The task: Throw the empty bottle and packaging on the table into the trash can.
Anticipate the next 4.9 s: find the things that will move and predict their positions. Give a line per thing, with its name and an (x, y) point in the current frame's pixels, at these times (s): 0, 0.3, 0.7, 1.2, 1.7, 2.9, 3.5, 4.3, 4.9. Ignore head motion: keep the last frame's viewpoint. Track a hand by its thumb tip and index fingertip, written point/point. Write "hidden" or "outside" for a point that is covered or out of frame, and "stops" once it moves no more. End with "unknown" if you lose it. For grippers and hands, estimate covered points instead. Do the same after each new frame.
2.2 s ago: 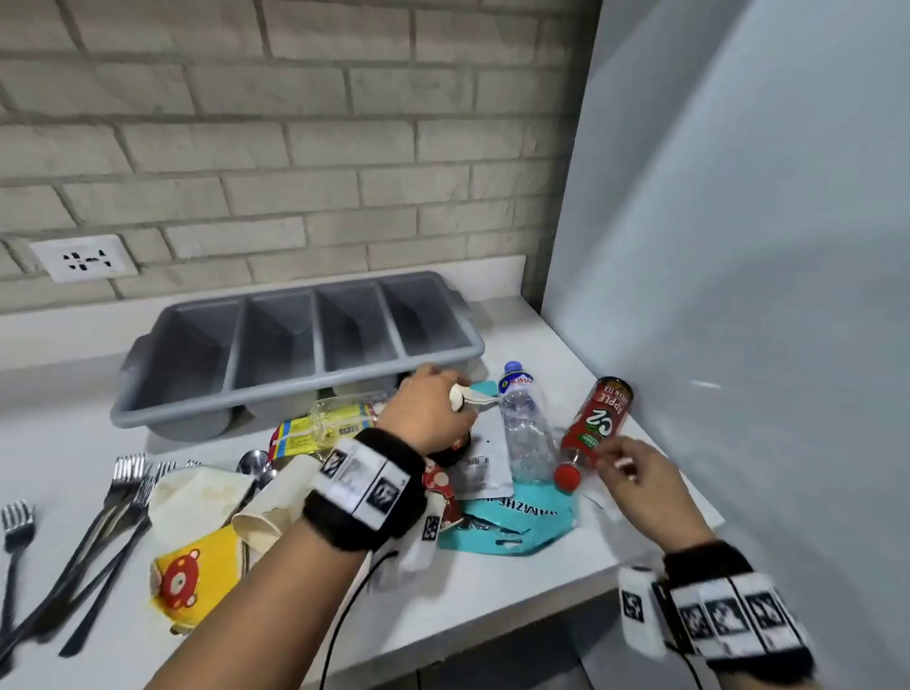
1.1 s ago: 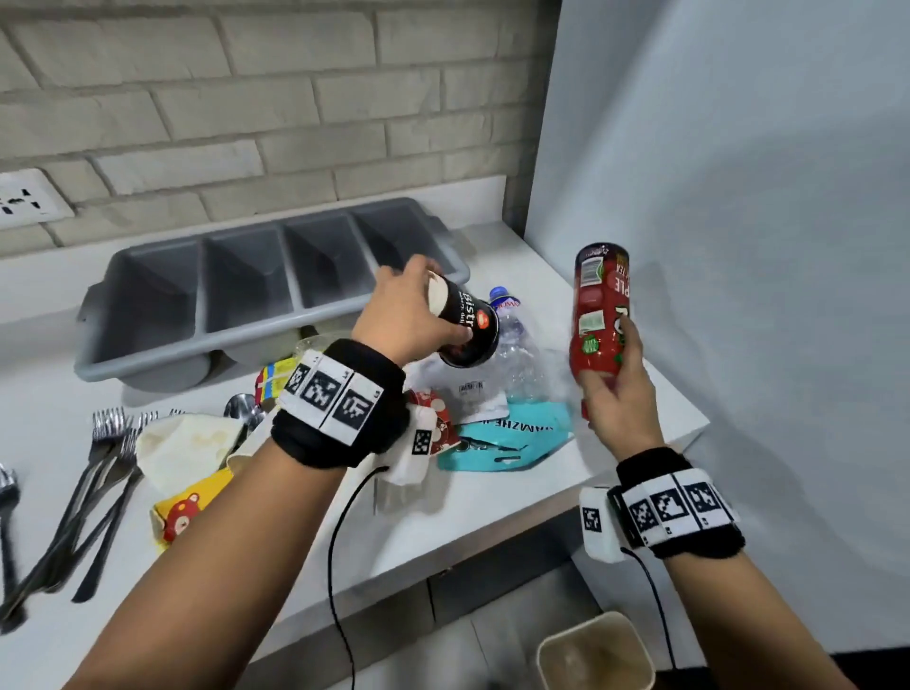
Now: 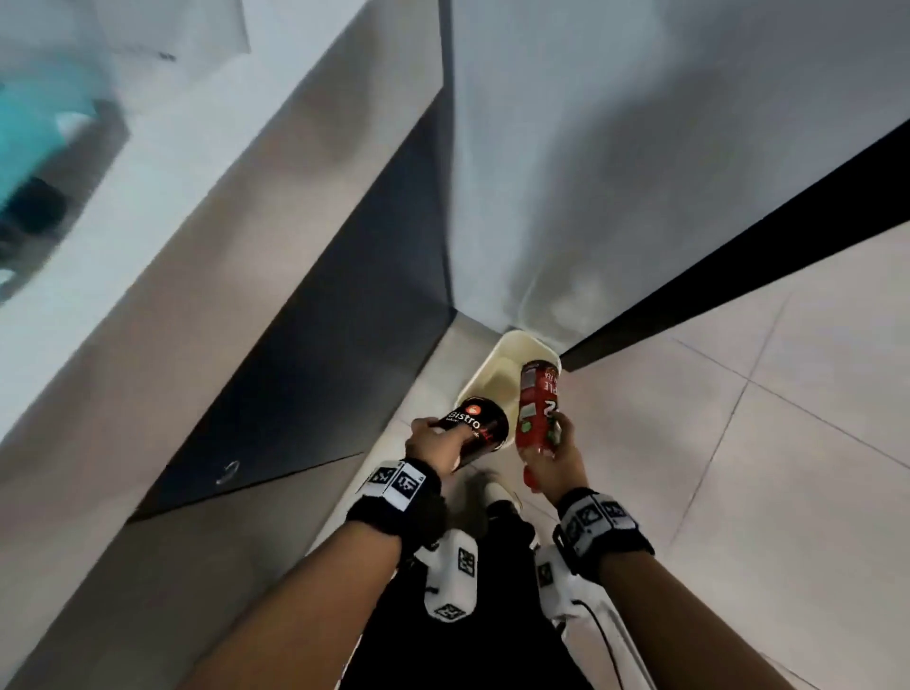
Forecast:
red C2 drink bottle: (536, 410) (518, 398) (499, 377) stops
black paper cup: (473, 425) (477, 411) (504, 401) (504, 401) (504, 401) (504, 401) (504, 401) (504, 401) hidden
clear water bottle with blue cap: outside outside outside outside outside outside hidden (563, 381) (517, 393)
cream paper wrapper: outside outside outside outside outside hidden outside (491, 396) (484, 402)
small red printed packet: outside outside outside outside outside hidden outside (479, 454) hidden
left hand: (462, 431)/(441, 424) (471, 410)/(450, 416) (475, 407)/(473, 409) (475, 381)/(481, 373) (39, 241)/(73, 206) outside outside (459, 406)/(458, 399) (478, 402)/(472, 392)
right hand: (514, 445)/(543, 410) (496, 421)/(522, 397) (515, 413)/(529, 403) (520, 375)/(516, 363) (427, 193)/(401, 165) outside outside (554, 449)/(570, 416) (502, 410)/(516, 405)

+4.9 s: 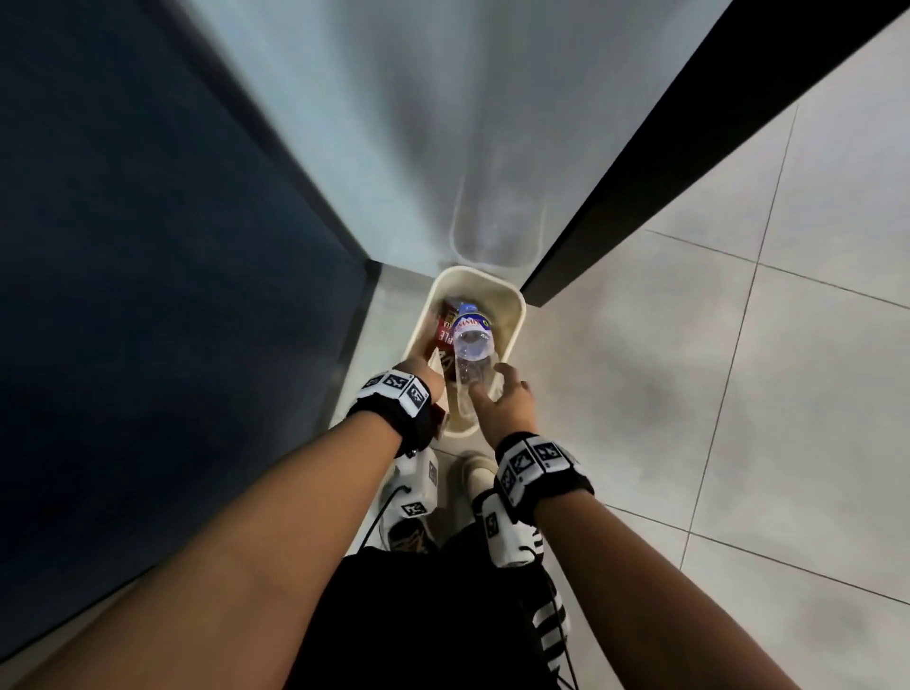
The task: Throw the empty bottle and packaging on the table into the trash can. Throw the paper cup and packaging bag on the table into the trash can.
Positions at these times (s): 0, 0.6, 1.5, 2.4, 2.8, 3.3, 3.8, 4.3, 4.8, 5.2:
clear water bottle with blue cap: (473, 353) (452, 373) (452, 373) (452, 373) (452, 373) hidden hidden hidden hidden hidden
clear water bottle with blue cap: hidden hidden hidden hidden hidden (254, 251) (433, 343) (448, 350) stops
clear plastic bag: hidden hidden hidden hidden hidden (501, 209) (478, 345) (467, 339) hidden hidden
left hand: (428, 377)/(419, 364) (392, 342)/(402, 327) unknown
right hand: (458, 381)/(478, 368) (472, 358)/(463, 338) unknown

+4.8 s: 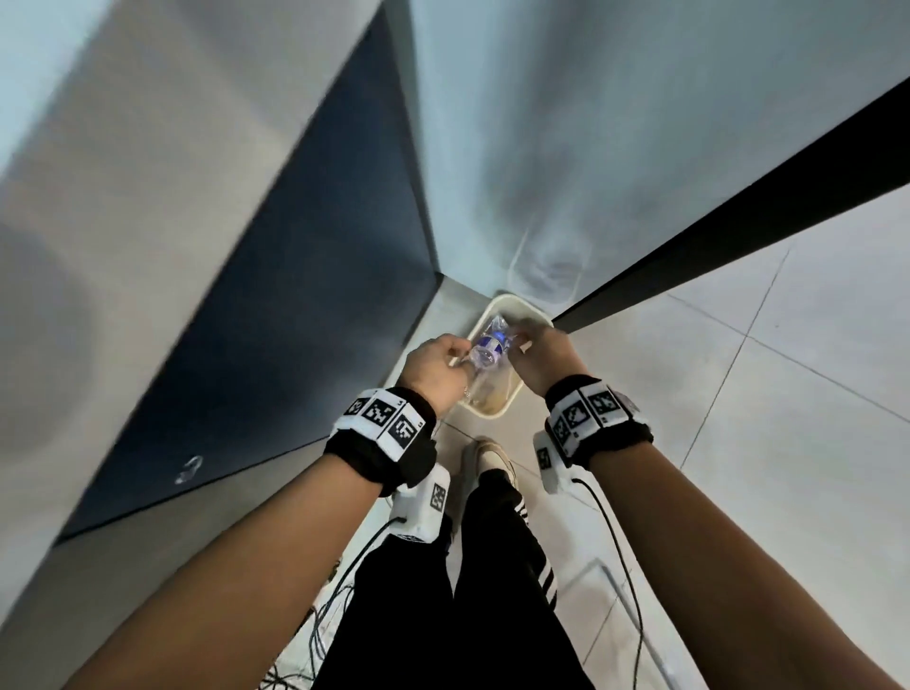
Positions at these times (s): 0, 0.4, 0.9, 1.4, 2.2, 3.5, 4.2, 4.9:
white pouch with teal edge: outside outside outside outside outside (583, 325) (516, 338) (497, 364)
teal pouch with clear window: outside outside outside outside outside (552, 464) (502, 406) (514, 400)
white paper cup: outside outside outside outside outside (472, 356) (488, 345) (496, 333)
left hand: (454, 364)/(455, 349) (252, 320)/(254, 294) outside outside outside (473, 369)/(427, 333) (488, 362)/(464, 345) (473, 351)/(466, 342)
right hand: (500, 349)/(493, 335) (374, 295)/(354, 272) outside outside/(80, 13) outside (597, 390)/(602, 354) (490, 369)/(512, 352) (532, 378)/(538, 359)

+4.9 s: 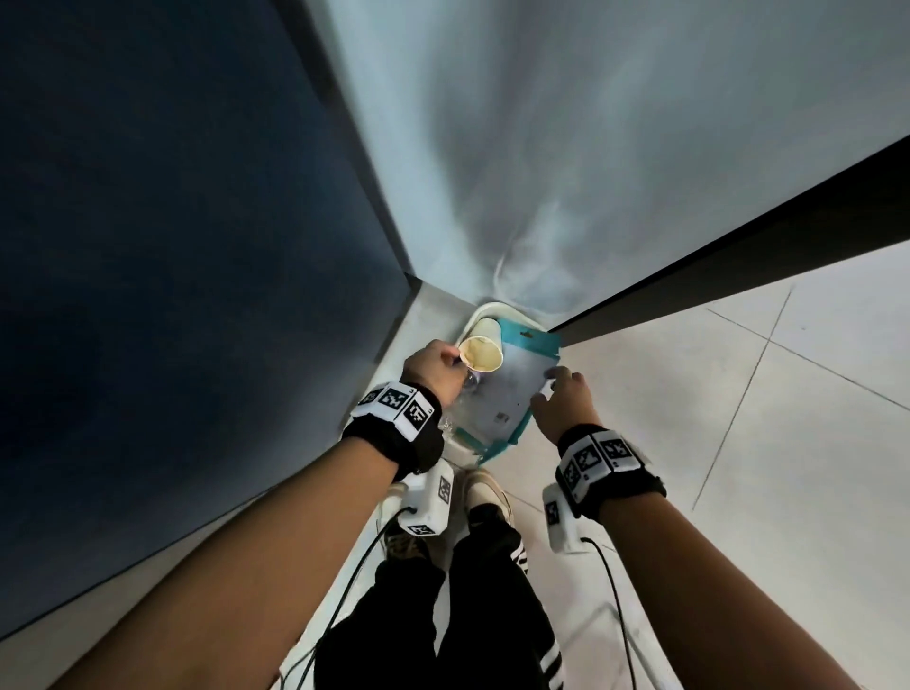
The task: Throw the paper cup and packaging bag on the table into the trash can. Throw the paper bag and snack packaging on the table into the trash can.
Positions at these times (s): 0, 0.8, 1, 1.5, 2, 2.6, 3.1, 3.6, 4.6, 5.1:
yellow paper bag with red bear: hidden hidden hidden hidden hidden hidden hidden hidden (473, 378) (506, 390)
cream paper bag: hidden hidden hidden hidden hidden hidden hidden hidden (446, 369) (493, 382)

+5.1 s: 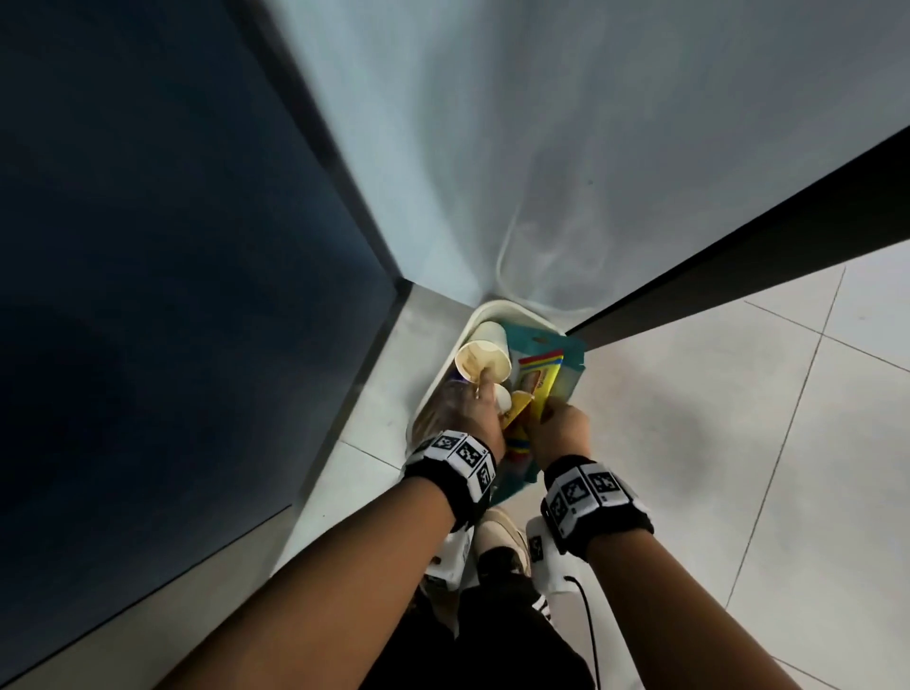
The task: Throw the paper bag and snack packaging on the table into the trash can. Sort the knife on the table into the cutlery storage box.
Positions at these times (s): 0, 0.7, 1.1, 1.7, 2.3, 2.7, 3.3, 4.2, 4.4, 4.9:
yellow paper bag with red bear: (516, 407) (501, 444) (480, 494) (480, 494) hidden hidden hidden hidden hidden hidden
cream paper bag: (499, 398) (484, 410) (471, 420) (471, 420) (471, 420) (471, 420) (471, 420) hidden hidden hidden
yellow striped snack wrapper: (539, 391) (525, 429) (525, 429) (525, 429) hidden hidden hidden hidden hidden hidden
left hand: (486, 422)/(478, 371) (490, 377)/(493, 346) unknown
right hand: (516, 413)/(521, 416) (572, 353)/(548, 335) unknown

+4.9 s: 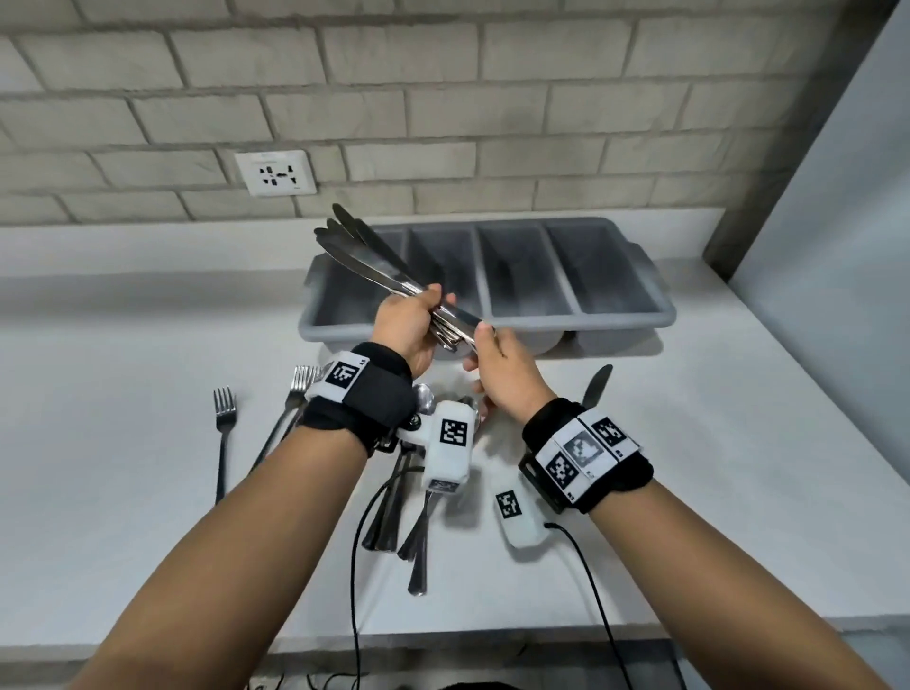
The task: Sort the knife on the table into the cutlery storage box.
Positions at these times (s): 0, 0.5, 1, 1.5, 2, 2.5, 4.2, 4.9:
bunch of table knives: (398, 277) (371, 273) (389, 296) (377, 294) stops
single table knife: (596, 388) (596, 388) (596, 388) (596, 388) (591, 396) (585, 404) (375, 296) hidden
metal tongs: (515, 451) (515, 451) (515, 451) (515, 451) (515, 451) (522, 444) (292, 266) (453, 274)
left hand: (425, 295)/(424, 293) (379, 314)/(384, 305) (371, 310)/(375, 314) (366, 312)/(369, 322) (459, 354)/(463, 345) (558, 495)/(503, 452) (294, 273)/(299, 298) (461, 283)/(462, 292)
right hand: (463, 323)/(462, 344) (385, 314)/(384, 336) (382, 319)/(378, 324) (376, 314)/(377, 311) (542, 386)/(551, 394) (560, 458)/(561, 455) (382, 309)/(382, 313) (442, 423)/(477, 402)

